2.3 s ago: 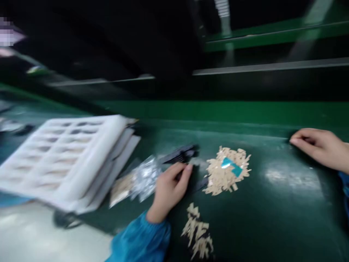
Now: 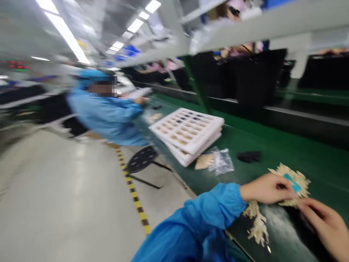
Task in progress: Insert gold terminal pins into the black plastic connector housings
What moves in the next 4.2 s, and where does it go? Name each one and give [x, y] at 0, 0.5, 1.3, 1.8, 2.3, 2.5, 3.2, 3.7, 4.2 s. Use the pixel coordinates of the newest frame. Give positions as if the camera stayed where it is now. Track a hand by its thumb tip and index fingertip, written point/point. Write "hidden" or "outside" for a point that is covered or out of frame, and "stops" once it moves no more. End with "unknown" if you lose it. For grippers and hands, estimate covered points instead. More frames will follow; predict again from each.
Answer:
left hand: [298, 200]/[293, 201] [291, 188]/[286, 193] [286, 175]/[281, 181] [286, 174]/[281, 180] [286, 175]/[282, 181] [286, 174]/[282, 181] [281, 165]/[277, 170] stops
right hand: [295, 207]/[293, 212] [293, 204]/[290, 210] [274, 231]/[283, 242] [273, 204]/[273, 200] [273, 202]/[275, 200] [273, 207]/[278, 209] [271, 188]/[278, 177] [290, 205]/[291, 204] [287, 208]/[291, 215]

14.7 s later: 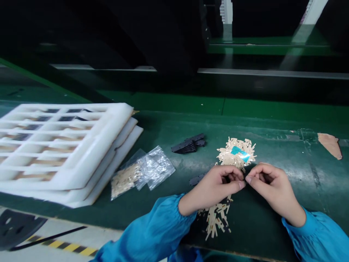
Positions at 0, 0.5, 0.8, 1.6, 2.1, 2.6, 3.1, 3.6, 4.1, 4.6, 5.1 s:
black plastic housing: [196, 180] [196, 180] [196, 180] [220, 175] [234, 172] [236, 175] stops
small gold and black terminal strip: [245, 177] [246, 176] [245, 174] [245, 170] [244, 174] [243, 174] [242, 175] hidden hidden hidden hidden
small beige backing strip: hidden hidden hidden [221, 156] [226, 166] [216, 166] stops
left hand: [247, 185]/[245, 185] [247, 176]/[242, 183] [249, 176]/[242, 186] [222, 159]/[223, 159] [242, 181]/[238, 162] [240, 186]/[242, 166] stops
right hand: [247, 178]/[249, 182] [244, 180]/[247, 184] [243, 181]/[246, 183] [243, 171]/[245, 173] [243, 171]/[244, 177] [244, 171]/[244, 178] [242, 173]/[244, 179] [240, 175]/[244, 178] [241, 174]/[244, 178] [240, 177]/[244, 178] [239, 181]/[244, 181]

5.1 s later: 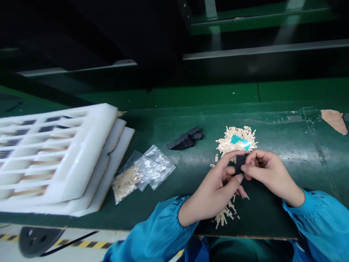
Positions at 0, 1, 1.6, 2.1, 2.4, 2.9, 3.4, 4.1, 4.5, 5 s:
left hand: [243, 176]/[245, 154] [244, 168]/[241, 173] [244, 164]/[238, 179] [244, 167]/[240, 181] [246, 168]/[241, 182] [246, 174]/[237, 189] [227, 162]/[228, 164] [238, 183]/[243, 186] [240, 170]/[240, 170] [237, 170]/[243, 169]
right hand: [242, 169]/[248, 168] [245, 163]/[251, 173] [243, 168]/[247, 171] [249, 165]/[253, 162] [251, 162]/[255, 166] [244, 174]/[255, 182] [242, 190]/[243, 185] [241, 191]/[244, 190] [243, 177]/[242, 183] [246, 170]/[243, 174]

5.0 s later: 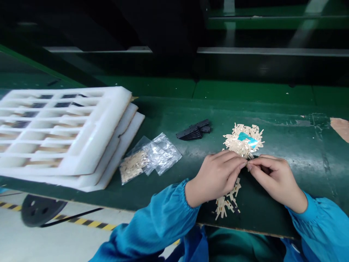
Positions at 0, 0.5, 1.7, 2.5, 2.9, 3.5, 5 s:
left hand: [242, 165]/[247, 166] [242, 163]/[247, 163] [247, 170]/[246, 172] [247, 165]/[249, 153] [250, 171]/[250, 169] [248, 167]/[249, 169] [251, 167]/[250, 169]
right hand: [250, 167]/[246, 171] [253, 167]/[251, 174] [251, 168]/[245, 173] [251, 168]/[252, 165] [257, 165]/[255, 167] [253, 166]/[253, 163] [253, 164]/[254, 167]

